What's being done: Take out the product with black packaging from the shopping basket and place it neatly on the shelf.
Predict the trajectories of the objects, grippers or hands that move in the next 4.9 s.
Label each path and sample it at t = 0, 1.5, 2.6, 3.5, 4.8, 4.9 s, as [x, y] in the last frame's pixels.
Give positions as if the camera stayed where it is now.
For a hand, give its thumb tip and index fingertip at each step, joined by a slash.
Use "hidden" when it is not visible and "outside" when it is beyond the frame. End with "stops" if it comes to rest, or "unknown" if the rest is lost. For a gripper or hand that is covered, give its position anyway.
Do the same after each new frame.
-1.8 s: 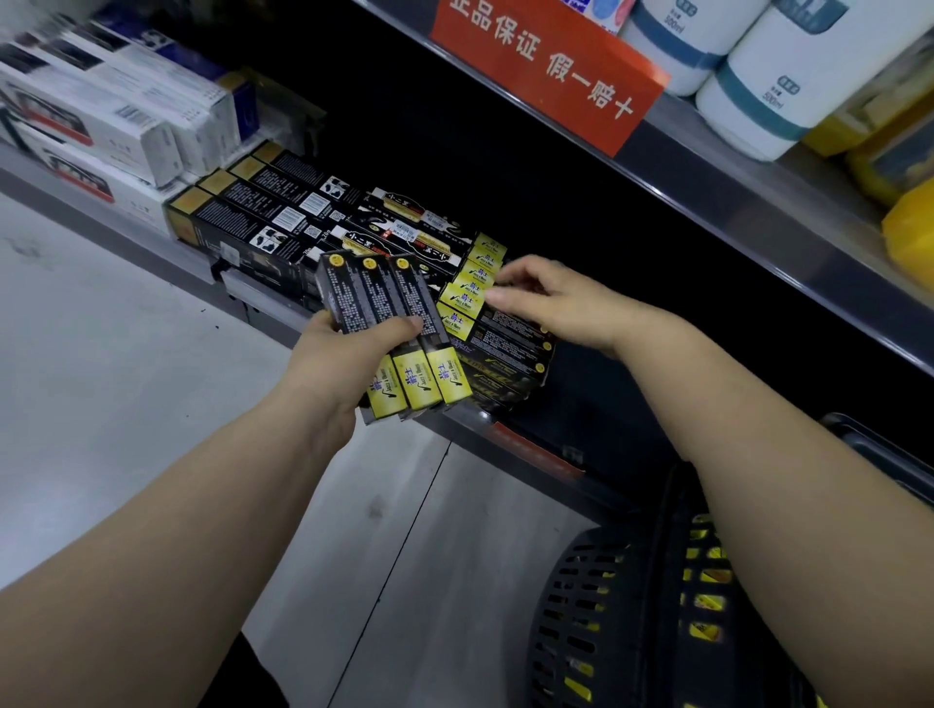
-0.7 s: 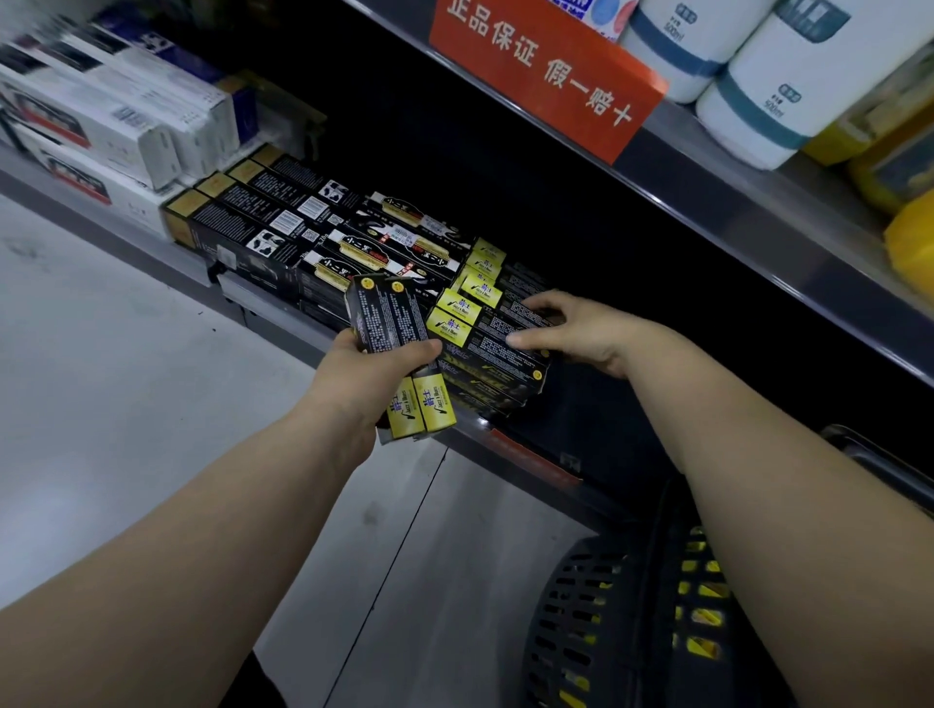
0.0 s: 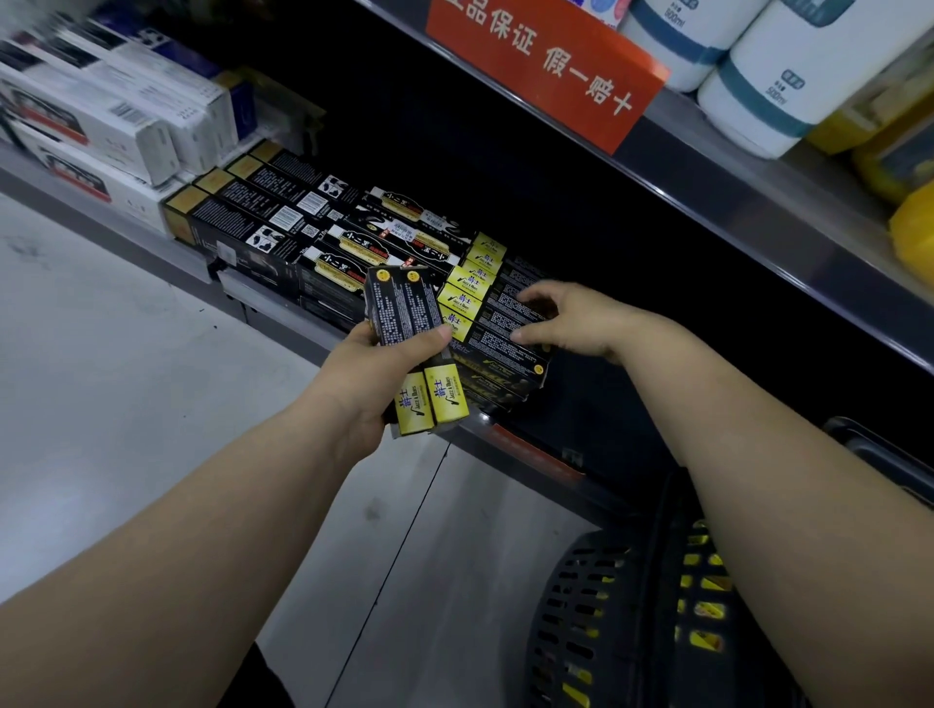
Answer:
black box with yellow end: [432, 345] [511, 281] [516, 291] stops
black box with yellow end: [398, 350] [424, 348] [524, 270] [534, 284] stops
black box with yellow end: hidden hidden hidden hidden [904, 672] [887, 662]
left hand: [452, 331]/[428, 322] [462, 339]/[428, 330] [479, 350]/[488, 341] outside outside/[888, 682] outside/[901, 703]
right hand: [506, 335]/[508, 288] [492, 313]/[495, 242] [541, 298]/[555, 265] outside [917, 700]/[933, 663] outside/[918, 668]

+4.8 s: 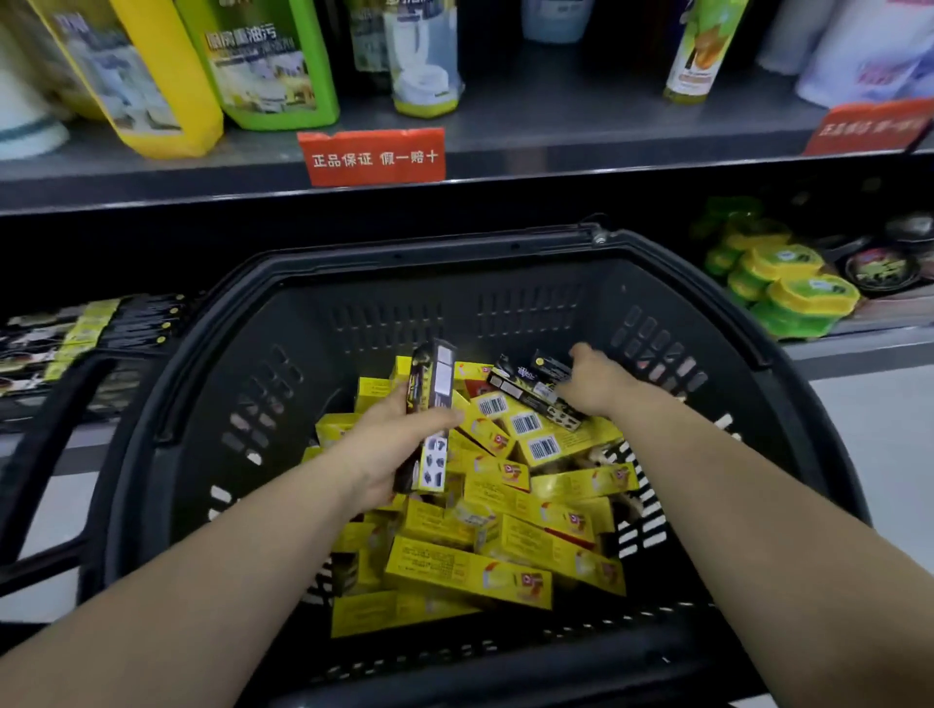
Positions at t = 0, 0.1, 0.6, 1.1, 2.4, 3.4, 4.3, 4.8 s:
black box with yellow end: [430, 416] [429, 415] [433, 408] [441, 380] [426, 380] [359, 358] outside outside
black box with yellow end: [552, 374] [552, 376] [516, 353] [481, 364] [449, 358] [378, 329] outside outside
black box with yellow end: [533, 399] [533, 399] [533, 399] [533, 399] [533, 399] [422, 329] [93, 317] [107, 275]
left hand: [469, 410]/[445, 386] [467, 384]/[456, 393] [422, 354]/[455, 367] [429, 345]/[442, 353] [450, 355]/[446, 350] [376, 319]/[374, 321] outside/[26, 340] outside/[7, 378]
right hand: [555, 385]/[575, 353] [568, 395]/[580, 364] [518, 357]/[504, 362] [452, 345]/[441, 364] [540, 376]/[550, 363] [390, 288]/[387, 319] [121, 251]/[102, 252] [120, 241]/[137, 260]

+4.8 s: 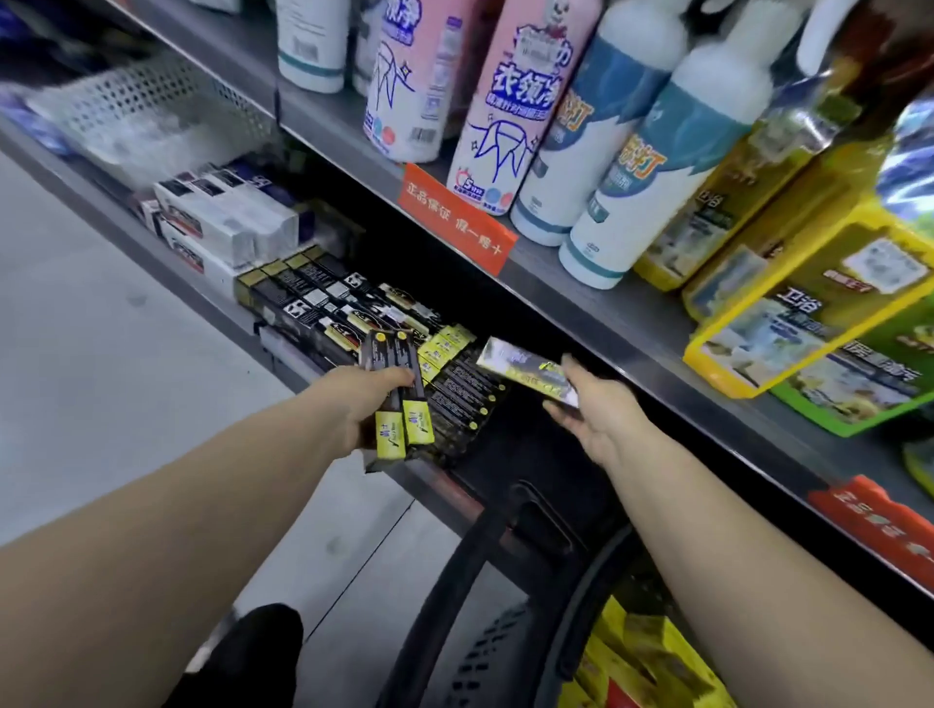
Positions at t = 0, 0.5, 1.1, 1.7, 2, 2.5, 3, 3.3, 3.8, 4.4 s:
black box with yellow end: [385, 397] [411, 367] [424, 372] [410, 369] [418, 377] [420, 371] [451, 369] [447, 377] [446, 381] [467, 376]
black box with yellow end: [413, 387] [433, 361] [449, 365] [511, 319] [504, 325] [490, 336] stops
black box with yellow end: [528, 371] [493, 331] hidden hidden hidden hidden hidden hidden hidden hidden
left hand: [418, 379]/[403, 388] [433, 346]/[423, 351] [450, 358]/[434, 361] [432, 337]/[425, 343] [439, 356]/[417, 347] [437, 359]/[420, 341] [409, 353]/[384, 322] [426, 398]/[410, 402] [420, 399]/[411, 399] [475, 392]/[482, 392]
right hand: [557, 353]/[555, 374] [507, 339]/[514, 330] [463, 320]/[459, 308] [532, 309]/[528, 310] [526, 319]/[528, 328] [514, 344]/[511, 335] [455, 393]/[484, 378] [448, 417]/[472, 384] [452, 417]/[467, 379] [529, 408]/[537, 396]

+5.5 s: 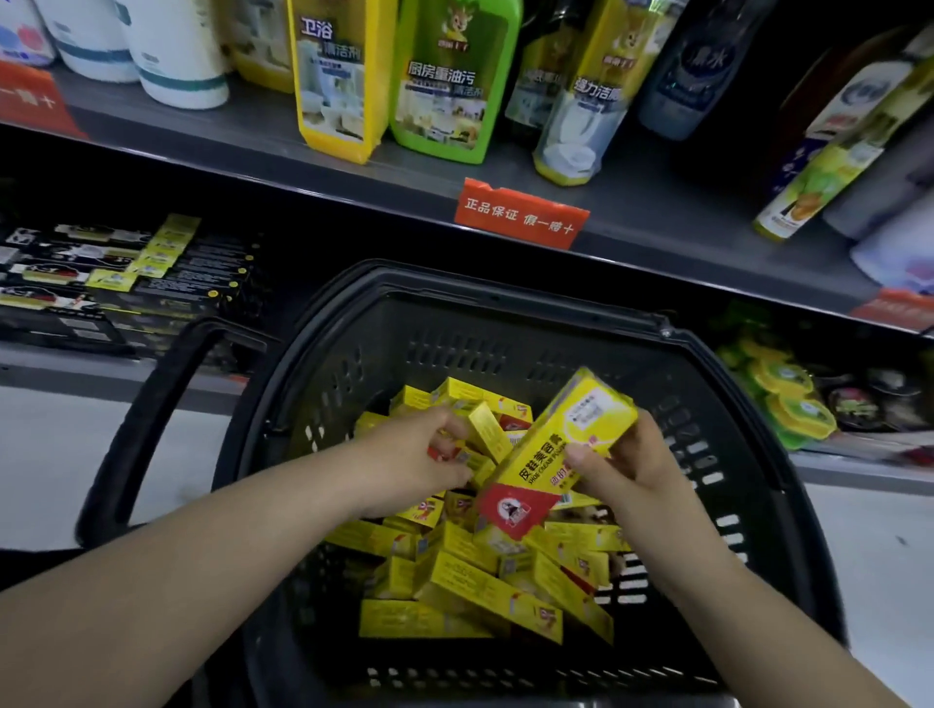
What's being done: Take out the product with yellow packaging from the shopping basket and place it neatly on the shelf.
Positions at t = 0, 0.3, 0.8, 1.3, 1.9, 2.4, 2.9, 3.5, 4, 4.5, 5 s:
yellow and red shoe cream box: [555, 455] [535, 495] [464, 464] [446, 469] [468, 501] [506, 486] [465, 456] [492, 457] [530, 477] [492, 467] [270, 369]
yellow and red shoe cream box: hidden hidden [518, 532] [555, 474] [552, 502] [552, 491] [503, 459] [532, 461] [571, 484] [539, 465] [322, 353]
yellow and red shoe cream box: hidden hidden hidden hidden hidden hidden [563, 540] [581, 481] [610, 497] [587, 471] [375, 354]
left hand: [479, 465]/[476, 434] [540, 471]/[535, 482] [501, 462]/[506, 468] [497, 438]/[480, 461] [497, 463]/[508, 477] [535, 464]/[536, 470] [521, 474]/[494, 451] [553, 471]/[522, 458] [599, 501]/[564, 463] [566, 500]/[561, 463] [341, 393]/[333, 342]
right hand: [563, 445]/[575, 412] [564, 476]/[542, 457] [509, 561]/[516, 499] [578, 427]/[555, 434] [577, 444]/[520, 462] [570, 448]/[516, 451] [581, 548]/[555, 511] [573, 451]/[561, 450] [604, 445]/[589, 436] [576, 400]/[544, 406] [335, 312]/[375, 294]

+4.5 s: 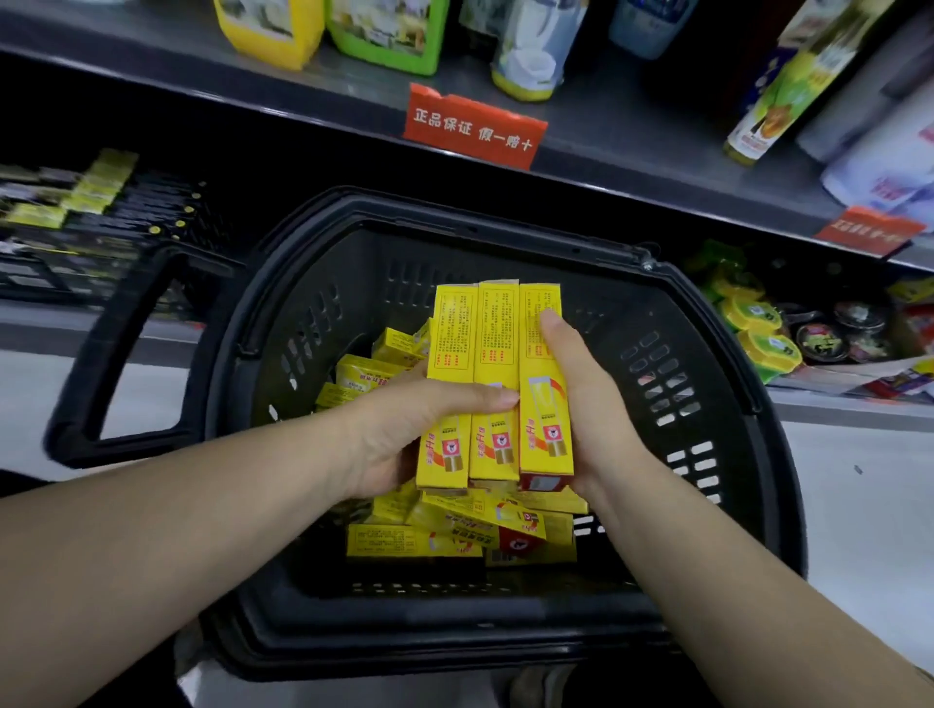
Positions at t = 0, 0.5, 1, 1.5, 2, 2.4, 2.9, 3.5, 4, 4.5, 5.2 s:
yellow and red shoe cream box: [448, 385] [197, 283] outside [161, 335] [7, 257] [12, 293] [24, 282] [88, 295] [95, 330] [150, 331] [288, 231]
yellow and red shoe cream box: [496, 382] [272, 270] [86, 247] [233, 309] [81, 253] [78, 279] [89, 266] [225, 265] [288, 270] [278, 287] [264, 283]
yellow and red shoe cream box: [544, 387] [340, 271] [204, 218] [298, 258] [269, 257] [269, 295] [260, 309] stops
left hand: [519, 410]/[520, 384] [277, 300]/[279, 263] [107, 260]/[95, 259] [244, 320]/[242, 312] [90, 263]/[88, 249] [69, 290]/[88, 273] [78, 275]/[91, 258] [132, 281]/[166, 286] [143, 316]/[160, 323] [182, 320]/[186, 322] [145, 292]/[162, 300]
right hand: [535, 320]/[507, 333] [277, 227]/[327, 218] [163, 156]/[191, 176] [268, 205]/[278, 217] [256, 211]/[305, 223] [273, 293]/[307, 294] [294, 331]/[295, 302] [191, 214]/[192, 214] [288, 252]/[308, 257] [277, 320]/[284, 277] [307, 251]/[318, 224]

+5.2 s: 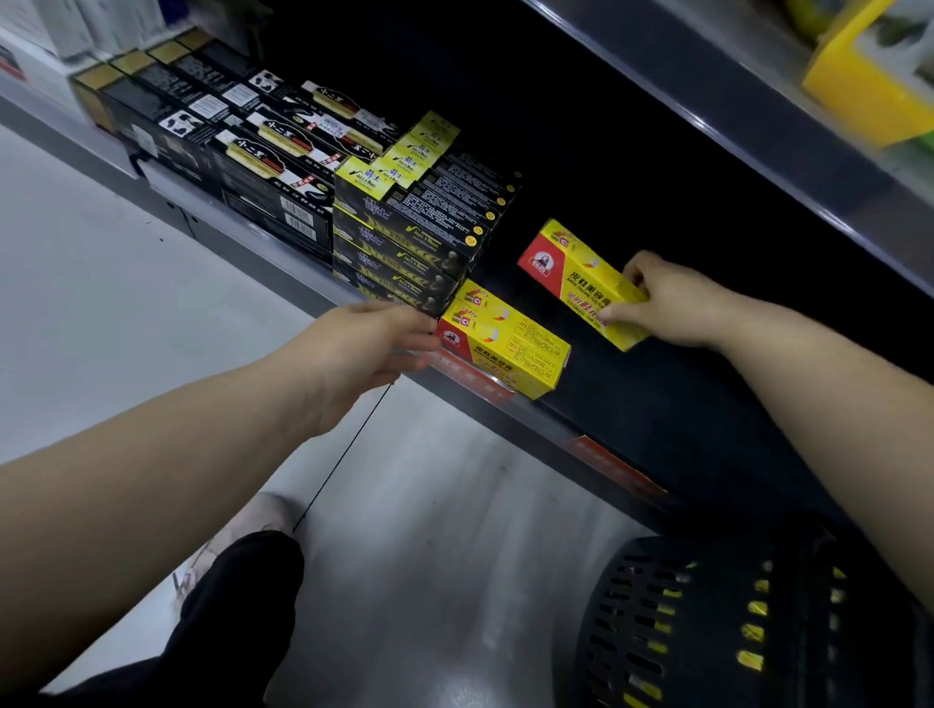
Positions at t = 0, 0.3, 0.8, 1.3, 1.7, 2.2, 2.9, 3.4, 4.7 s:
yellow and red shoe cream box: [587, 285] [516, 296] [533, 309] stops
yellow and red shoe cream box: hidden hidden hidden outside outside outside outside outside [863, 553]
left hand: [432, 314]/[434, 319] [438, 320]/[444, 325] [640, 407]/[653, 416] outside outside outside outside outside outside/[920, 523]
right hand: [594, 315]/[617, 286] [532, 317]/[543, 294] [682, 340]/[668, 317] outside outside/[933, 697] outside outside outside outside

